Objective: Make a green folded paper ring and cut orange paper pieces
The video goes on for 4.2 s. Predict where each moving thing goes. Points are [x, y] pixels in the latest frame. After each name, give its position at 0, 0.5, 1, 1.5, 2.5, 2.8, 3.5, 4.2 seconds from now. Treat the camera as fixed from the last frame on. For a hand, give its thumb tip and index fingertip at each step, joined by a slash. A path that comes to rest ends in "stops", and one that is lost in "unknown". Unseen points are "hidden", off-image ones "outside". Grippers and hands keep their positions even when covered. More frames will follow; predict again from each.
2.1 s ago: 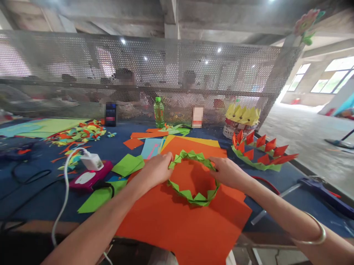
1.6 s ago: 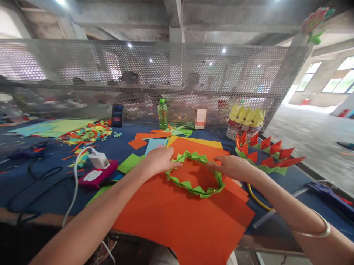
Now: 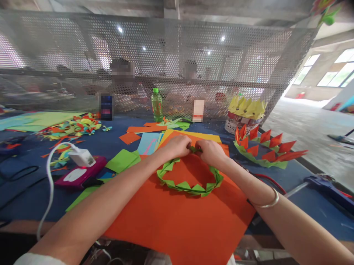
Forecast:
green folded paper ring: [190, 172] [190, 171] [191, 177] [195, 172] [195, 165] stops
left hand: [191, 152]/[189, 148] [190, 152]/[189, 147] [193, 155]/[191, 150] [186, 153]/[185, 149] [183, 150]/[181, 145] [183, 152]/[180, 148] [184, 151]/[182, 147] [194, 186]/[193, 188]
right hand: [195, 153]/[196, 147] [196, 154]/[196, 148] [193, 155]/[193, 149] [200, 155]/[200, 150] [202, 146]/[211, 152] [206, 155]/[208, 151] [204, 150]/[208, 146] [206, 158]/[206, 152]

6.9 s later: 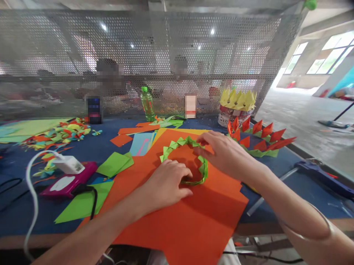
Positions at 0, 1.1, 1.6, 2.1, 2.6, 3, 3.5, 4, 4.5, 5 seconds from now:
green folded paper ring: [185, 160] [181, 163] [182, 164] [183, 165] [190, 166] [187, 166] [185, 163] [187, 164] [193, 163] [192, 162]
left hand: [190, 192]/[191, 182] [193, 190]/[192, 196] [194, 188]/[192, 195] [192, 186]/[189, 193] [185, 165]/[182, 162] [171, 162]/[162, 146] [161, 158]/[164, 152] [163, 158]/[163, 152] [177, 150]/[171, 152] [175, 153]/[170, 153]
right hand: [197, 152]/[198, 147] [210, 184]/[202, 190] [207, 184]/[200, 179] [206, 183]/[205, 180] [197, 157]/[207, 161] [200, 160]/[204, 157] [208, 157]/[201, 151] [202, 157]/[207, 148] [196, 147]/[201, 144] [197, 150]/[197, 144]

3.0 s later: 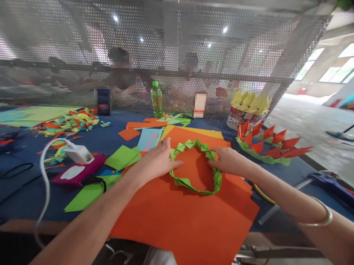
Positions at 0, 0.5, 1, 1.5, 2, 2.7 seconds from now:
left hand: [180, 161]/[171, 144] [170, 156]/[172, 149] [171, 156]/[172, 150] [187, 149]/[179, 151] [183, 152]/[178, 151] [184, 167]/[186, 157]
right hand: [209, 161]/[212, 159] [217, 159]/[210, 152] [212, 158]/[215, 150] [205, 148]/[209, 145] [205, 151]/[205, 145] [216, 184]/[209, 182]

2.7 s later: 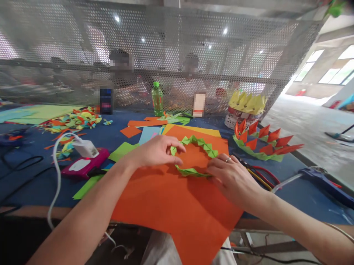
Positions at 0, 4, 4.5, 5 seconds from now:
green folded paper ring: [195, 156] [200, 133] stops
left hand: [182, 161]/[184, 153] [122, 164]/[123, 168] [160, 130]/[158, 125] [158, 176]/[165, 161]

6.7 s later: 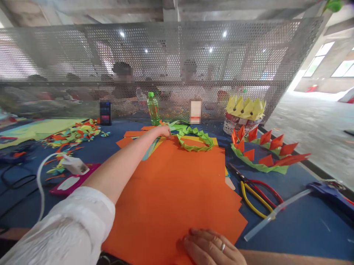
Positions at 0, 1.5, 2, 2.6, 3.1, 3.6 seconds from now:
large orange paper sheet: [169, 188] [167, 119] [178, 122] [176, 122] [178, 108] [180, 151]
left hand: [174, 137]/[173, 135] [175, 97]/[181, 97] [181, 107]/[190, 109] [180, 107]/[189, 109] [181, 90]/[187, 89] [186, 127]/[190, 126]

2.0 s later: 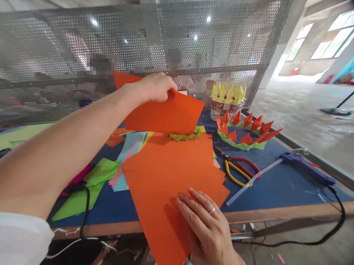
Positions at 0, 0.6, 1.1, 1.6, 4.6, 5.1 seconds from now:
large orange paper sheet: [161, 112] [159, 112] [156, 97] [160, 139] [147, 174] [147, 174]
left hand: [163, 96]/[173, 98] [161, 97]/[172, 98] [158, 78]/[165, 77] [165, 114]/[171, 114] [118, 132]/[115, 129] [121, 128]/[118, 125]
right hand: [193, 223]/[178, 202] [192, 222]/[177, 203] [190, 222]/[177, 208] [197, 234]/[190, 232] unknown

